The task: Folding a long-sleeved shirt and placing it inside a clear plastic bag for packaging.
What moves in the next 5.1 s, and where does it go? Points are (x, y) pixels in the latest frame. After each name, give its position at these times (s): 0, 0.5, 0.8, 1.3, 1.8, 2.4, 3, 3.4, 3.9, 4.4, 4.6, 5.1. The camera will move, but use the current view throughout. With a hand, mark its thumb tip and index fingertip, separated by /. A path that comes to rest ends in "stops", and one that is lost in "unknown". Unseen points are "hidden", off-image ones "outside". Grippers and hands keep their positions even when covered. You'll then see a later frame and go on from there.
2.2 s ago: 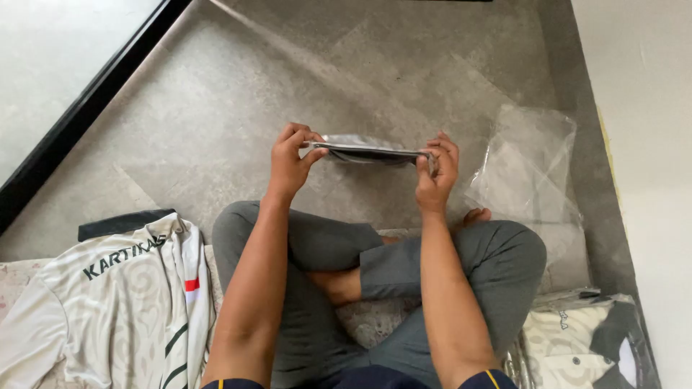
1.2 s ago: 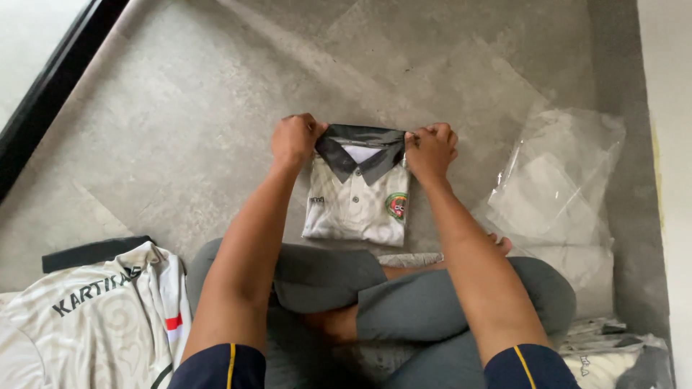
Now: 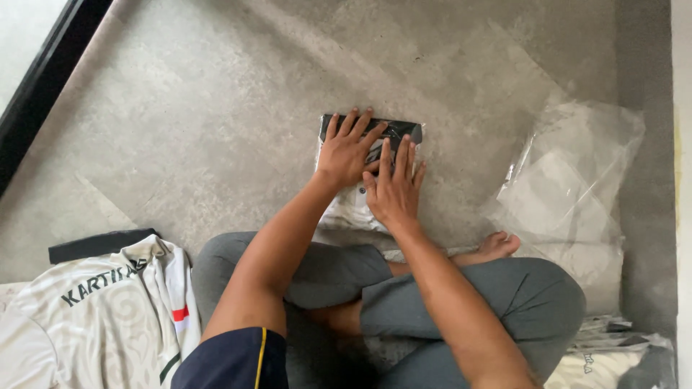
folded cream polo shirt in clear plastic bag: (368, 175) (368, 176) (369, 177) (371, 179) (375, 159) (377, 160) (377, 161) (372, 166) (360, 182) (360, 183) (362, 183) (439, 175)
left hand: (382, 163)/(385, 126) (384, 164)/(385, 126) (383, 166)/(384, 126) (377, 150)/(382, 126) (371, 138)/(366, 107) (373, 137)/(366, 107) (372, 136)/(365, 107) (349, 134)/(328, 115) (328, 133)/(319, 115) (329, 138)/(320, 125) (327, 135)/(320, 130) (379, 138)/(371, 121)
right hand: (365, 173)/(387, 140) (362, 176)/(389, 143) (360, 178)/(389, 144) (333, 215)/(337, 204) (347, 217)/(354, 200) (340, 214)/(343, 200) (356, 198)/(358, 195) (400, 176)/(411, 165) (410, 142)/(424, 117) (408, 137)/(414, 129) (415, 134)/(420, 129) (531, 177)/(529, 173)

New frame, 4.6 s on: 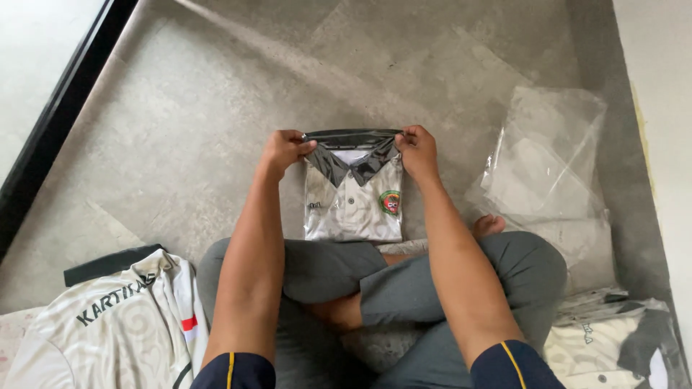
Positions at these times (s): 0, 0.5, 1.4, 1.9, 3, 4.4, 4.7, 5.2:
folded cream polo shirt in clear plastic bag: (353, 186) (411, 161) outside outside outside outside (633, 388) outside
left hand: (315, 144)/(308, 140) (355, 134)/(346, 120) outside (644, 356)/(635, 328) (645, 375)/(635, 342) outside outside outside
right hand: (397, 136)/(401, 130) (490, 152)/(489, 149) outside outside outside outside outside outside

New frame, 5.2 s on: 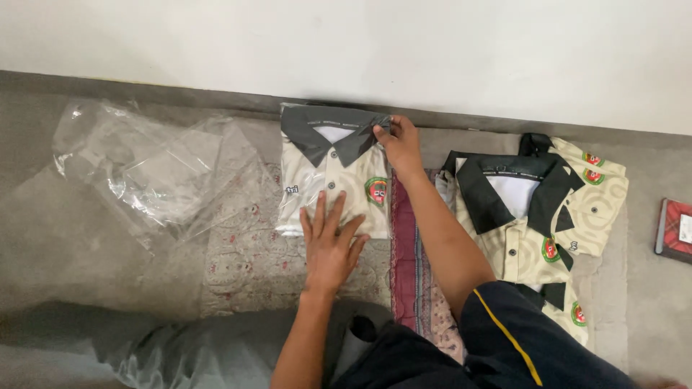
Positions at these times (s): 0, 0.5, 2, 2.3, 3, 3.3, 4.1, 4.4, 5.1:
left hand: (368, 233)/(363, 217) (320, 215)/(298, 203) (296, 194)/(291, 185) (291, 195)/(284, 186) (302, 186)/(299, 180) (293, 184)/(288, 174) (298, 211)/(269, 196) (310, 219)/(274, 204) (257, 194)/(270, 188)
right hand: (377, 126)/(385, 118) (400, 134)/(411, 127) (370, 180)/(375, 176) (369, 179)/(375, 174) (370, 179)/(378, 177) (381, 176)/(382, 175) (323, 115)/(322, 97) (296, 115)/(308, 106) (398, 161)/(384, 165)

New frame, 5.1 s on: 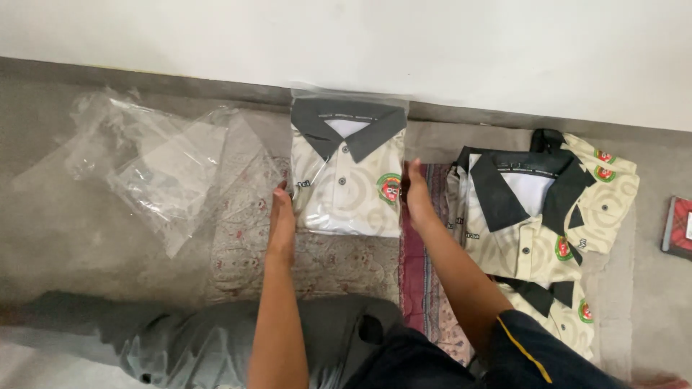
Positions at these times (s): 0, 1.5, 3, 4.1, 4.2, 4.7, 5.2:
folded cream polo shirt in clear plastic bag: (348, 165) (372, 151) (369, 147) (371, 146) (373, 147) (370, 154) (370, 155)
left hand: (272, 192)/(283, 185) (327, 141)/(326, 156) (346, 184)/(324, 170) (330, 179)/(315, 163) (320, 188)/(307, 171) (321, 207)/(301, 191) (383, 188)/(361, 136)
right hand: (418, 160)/(401, 163) (424, 133)/(405, 138) (343, 174)/(344, 134) (348, 169)/(347, 134) (348, 170)/(348, 133) (346, 185)/(350, 139) (358, 158)/(360, 119)

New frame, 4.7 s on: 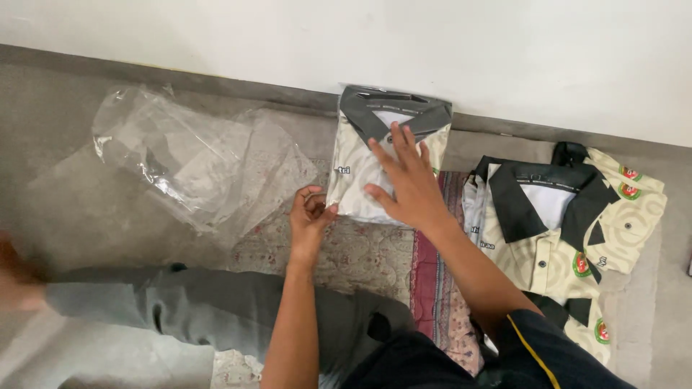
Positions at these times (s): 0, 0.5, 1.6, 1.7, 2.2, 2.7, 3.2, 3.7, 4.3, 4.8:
folded cream polo shirt in clear plastic bag: (389, 157) (389, 158) (387, 138) (388, 138) (387, 148) (385, 156) (386, 157) (387, 157) (393, 165) (393, 159)
left hand: (337, 207)/(319, 190) (400, 191)/(381, 139) (403, 175)/(371, 129) (403, 173)/(371, 128) (401, 179)/(374, 135) (412, 211)/(402, 169) (414, 210)/(401, 173) (412, 211)/(402, 170) (355, 186)/(331, 172) (349, 182)/(333, 180)
right hand: (364, 187)/(370, 142) (376, 161)/(381, 122) (375, 152)/(382, 114) (374, 152)/(382, 113) (388, 147)/(390, 115) (378, 112)/(384, 92) (362, 116)/(381, 101) (373, 123)/(383, 100) (398, 142)/(406, 116) (348, 179)/(344, 158)

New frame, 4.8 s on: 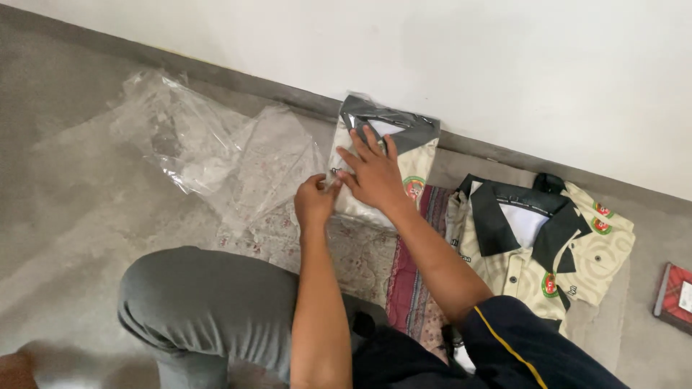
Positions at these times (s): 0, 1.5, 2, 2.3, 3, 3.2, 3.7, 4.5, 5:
folded cream polo shirt in clear plastic bag: (384, 162) (383, 158) (383, 158) (377, 154) (366, 157) (364, 163) (364, 163) hidden hidden
left hand: (340, 181)/(326, 178) (345, 177)/(344, 176) (341, 155)/(344, 163) (338, 163)/(329, 152) (327, 188)/(313, 165) (314, 192)/(294, 171) (217, 356)/(203, 347) outside outside
right hand: (339, 173)/(338, 153) (358, 162)/(355, 131) (362, 162)/(361, 130) (356, 155)/(353, 127) (381, 164)/(407, 133) (395, 166)/(403, 143) (247, 300)/(239, 282) outside outside

